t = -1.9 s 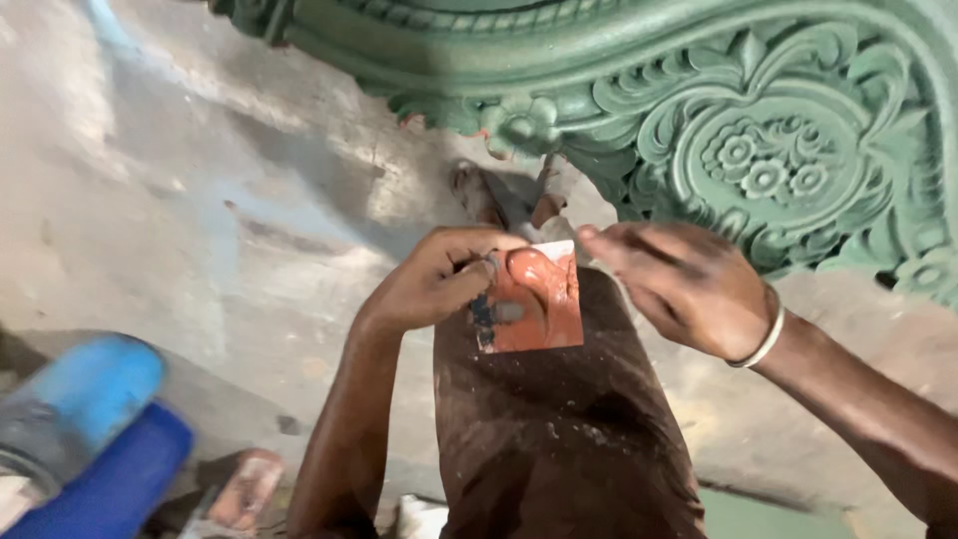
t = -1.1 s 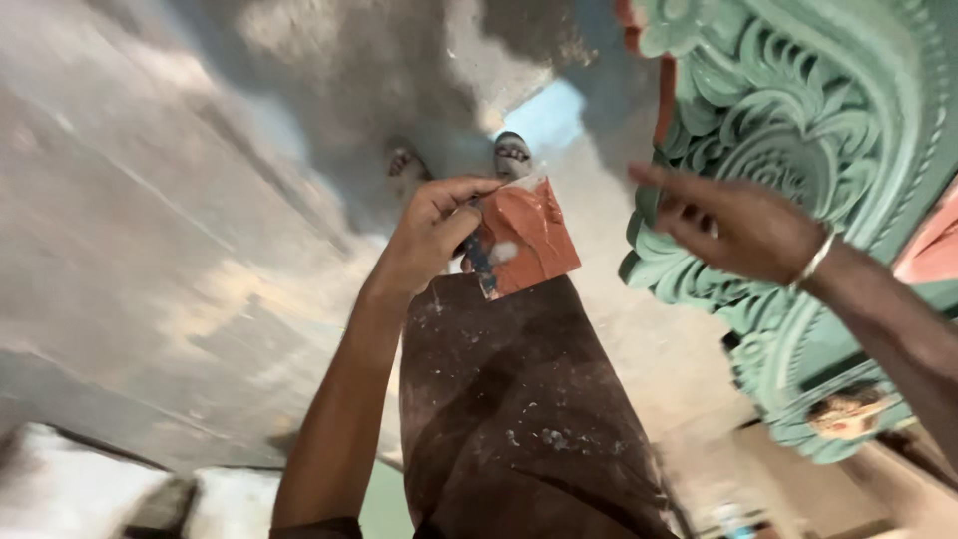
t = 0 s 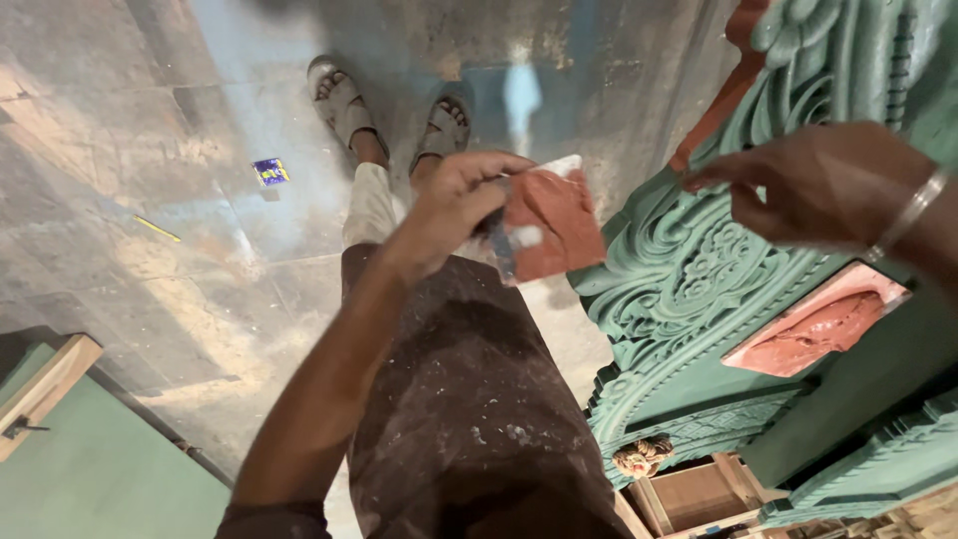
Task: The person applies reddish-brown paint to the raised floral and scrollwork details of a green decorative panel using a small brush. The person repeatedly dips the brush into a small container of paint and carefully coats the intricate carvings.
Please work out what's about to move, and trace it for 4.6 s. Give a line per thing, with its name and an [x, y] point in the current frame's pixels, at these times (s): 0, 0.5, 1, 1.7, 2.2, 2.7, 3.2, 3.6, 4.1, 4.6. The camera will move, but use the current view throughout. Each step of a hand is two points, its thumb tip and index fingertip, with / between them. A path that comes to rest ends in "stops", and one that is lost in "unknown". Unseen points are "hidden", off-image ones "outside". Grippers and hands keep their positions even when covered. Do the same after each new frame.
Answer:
square scraper blade with reddish-brown paste: [546, 222] [524, 198] [545, 238] [569, 193] [559, 164] [585, 226] [529, 195] [584, 252] [521, 209] [524, 238]
left hand: [506, 193]/[533, 175] [484, 168]/[512, 145] [510, 209]/[538, 191] [528, 168]/[565, 145] [514, 142]/[545, 121] [561, 186]/[584, 173] [488, 160]/[522, 142] [559, 211]/[585, 199] [469, 185]/[500, 157] [480, 214]/[507, 191]
right hand: [752, 200]/[702, 183] [771, 178]/[742, 133] [704, 229]/[674, 192] [656, 254]/[612, 224] [762, 159]/[725, 116] [660, 220]/[633, 154] [774, 136]/[723, 109] [714, 233]/[669, 179] [678, 229]/[659, 158] [671, 230]/[657, 167]

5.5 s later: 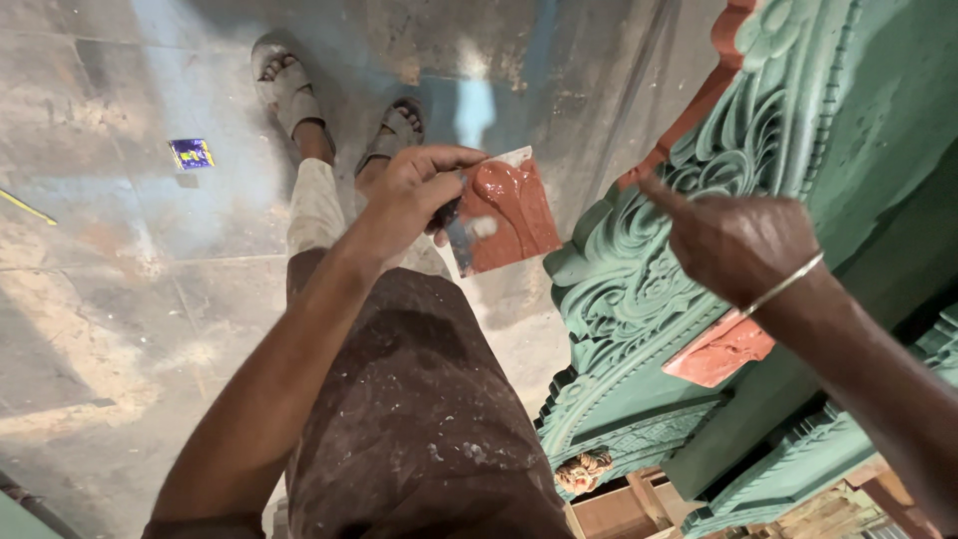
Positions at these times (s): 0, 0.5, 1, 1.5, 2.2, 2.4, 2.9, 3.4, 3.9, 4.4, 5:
square scraper blade with reddish-brown paste: [501, 213] [504, 222] [490, 203] [489, 207] [504, 215] [485, 191] [507, 208] [562, 263] [556, 252] [468, 206] [459, 222]
left hand: [459, 184]/[491, 166] [467, 188]/[498, 173] [446, 176]/[478, 160] [449, 176]/[482, 159] [466, 186]/[495, 172] [439, 154]/[472, 139] [469, 174]/[497, 161] [536, 211]/[569, 197] [524, 210]/[563, 191] [416, 177]/[450, 155] [407, 198]/[442, 176]
right hand: [683, 221]/[642, 179] [684, 222]/[655, 166] [663, 232]/[631, 180] [650, 222]/[615, 197] [639, 262]/[594, 216] [654, 218]/[611, 183] [679, 205]/[640, 153] [639, 291]/[622, 198] [615, 289]/[588, 252] [598, 261]/[591, 193] [601, 260]/[580, 211]

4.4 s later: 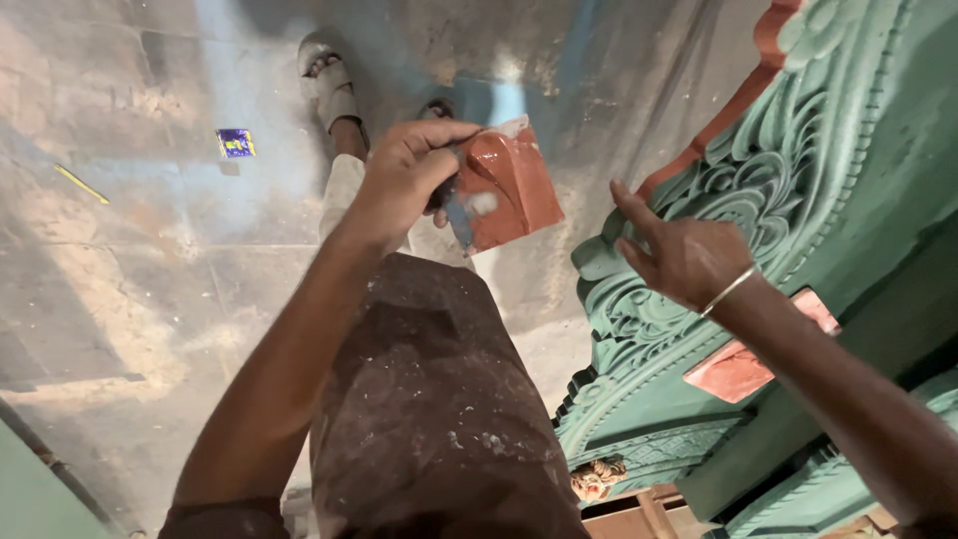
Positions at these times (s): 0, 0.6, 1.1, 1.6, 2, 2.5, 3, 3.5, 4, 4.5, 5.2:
square scraper blade with reddish-brown paste: [503, 189] [493, 205] [505, 203] [507, 201] [500, 200] [501, 217] [496, 227] [487, 229] [481, 239] [469, 297] [442, 290]
left hand: [456, 158]/[489, 139] [445, 179]/[479, 160] [463, 173]/[494, 157] [468, 173]/[498, 155] [465, 168]/[494, 154] [461, 184]/[490, 169] [457, 198]/[483, 180] [452, 201]/[478, 188] [450, 206]/[474, 198] [439, 263]/[473, 253] [406, 255]/[442, 244]
right hand: [626, 254]/[623, 186] [629, 253]/[611, 204] [633, 251]/[609, 205] [630, 259]/[605, 218] [632, 261]/[607, 230] [595, 284]/[568, 236] [604, 278]/[571, 257] [606, 282]/[583, 236] [590, 291]/[572, 250] [603, 300]/[573, 267] [616, 284]/[601, 250]

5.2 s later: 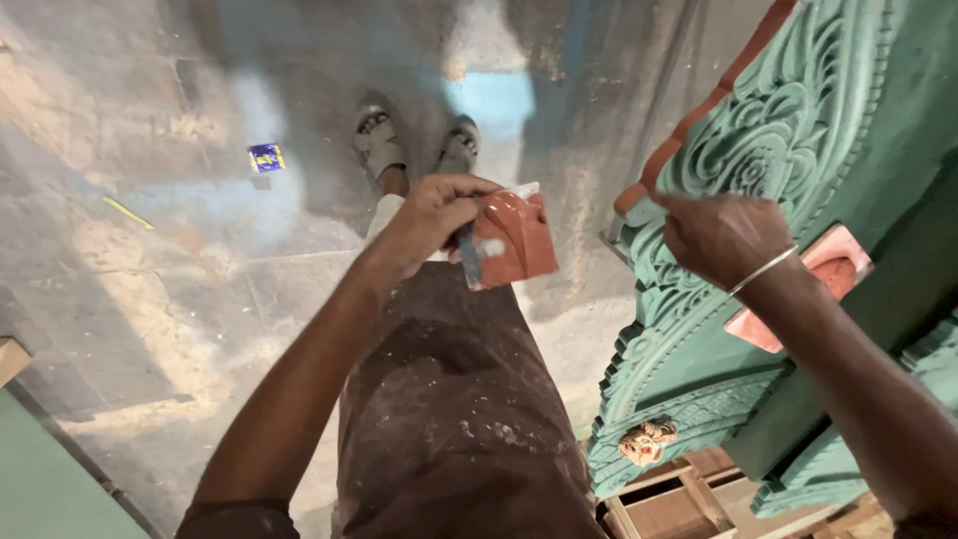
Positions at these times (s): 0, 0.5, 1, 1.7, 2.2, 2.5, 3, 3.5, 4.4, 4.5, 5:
square scraper blade with reddish-brown paste: [507, 238] [534, 205] [629, 308] [757, 429] outside outside outside outside [725, 507] outside [587, 386]
left hand: [474, 208]/[503, 197] [493, 180]/[522, 158] [592, 275]/[633, 254] [725, 419]/[762, 386] outside outside outside outside [703, 501]/[740, 463] [694, 508]/[745, 497] [545, 380]/[558, 351]
right hand: [666, 217]/[647, 189] [724, 175]/[691, 144] [661, 303]/[652, 242] outside/[826, 525] outside outside outside outside outside outside [730, 445]/[700, 436]

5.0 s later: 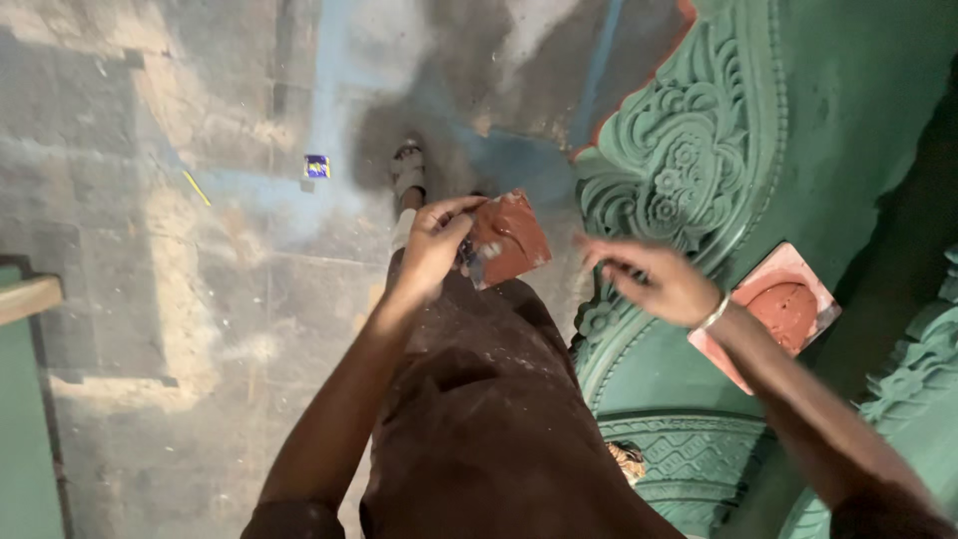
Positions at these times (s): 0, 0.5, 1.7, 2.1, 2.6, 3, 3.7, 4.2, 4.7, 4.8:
square scraper blade with reddish-brown paste: [504, 241] [505, 230] [490, 241] [493, 235] [485, 236] [492, 236] [489, 240] [510, 232] [485, 216] [485, 224]
left hand: [469, 221]/[485, 207] [473, 212]/[492, 199] [461, 232]/[476, 218] [465, 226]/[479, 214] [457, 226]/[471, 213] [466, 223]/[479, 209] [461, 226]/[473, 214] [485, 212]/[503, 200] [456, 205]/[471, 194] [456, 211]/[471, 200]
right hand: [609, 278]/[574, 244] [636, 193]/[584, 176] [596, 189]/[564, 174] [587, 185]/[569, 175] [621, 197]/[582, 178] [607, 191]/[576, 179] [600, 175]/[570, 167] [543, 230]/[505, 201] [588, 175]/[561, 161] [615, 158]/[583, 148]

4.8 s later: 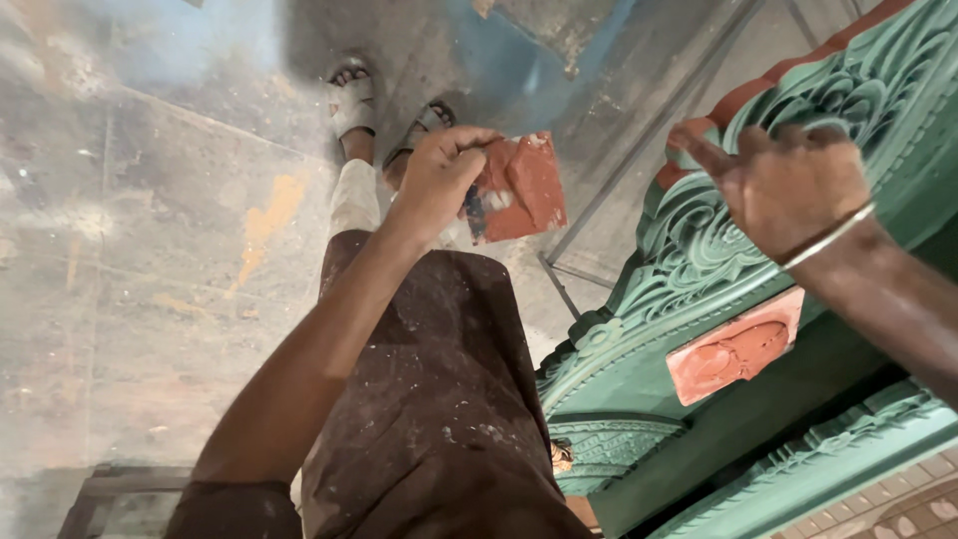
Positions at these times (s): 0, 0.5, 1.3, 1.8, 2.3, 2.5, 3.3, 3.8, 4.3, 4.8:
square scraper blade with reddish-brown paste: [515, 189] [535, 196] [580, 259] [543, 199] [568, 244] [567, 254] [531, 235] [509, 246] [514, 269] [516, 267]
left hand: [477, 155]/[502, 142] [501, 162]/[525, 150] [560, 212]/[588, 201] [519, 156]/[548, 149] [547, 201]/[577, 191] [553, 207]/[578, 199] [503, 201]/[526, 192] [479, 212]/[504, 205] [490, 236]/[513, 228] [491, 236]/[514, 227]
right hand: [752, 162]/[707, 125] [711, 179]/[668, 154] [631, 279]/[627, 206] [695, 214]/[681, 167] [655, 275]/[643, 210] [611, 285]/[590, 218] [689, 215]/[663, 173] [673, 222]/[647, 184] [708, 251]/[659, 202] [672, 251]/[638, 203]

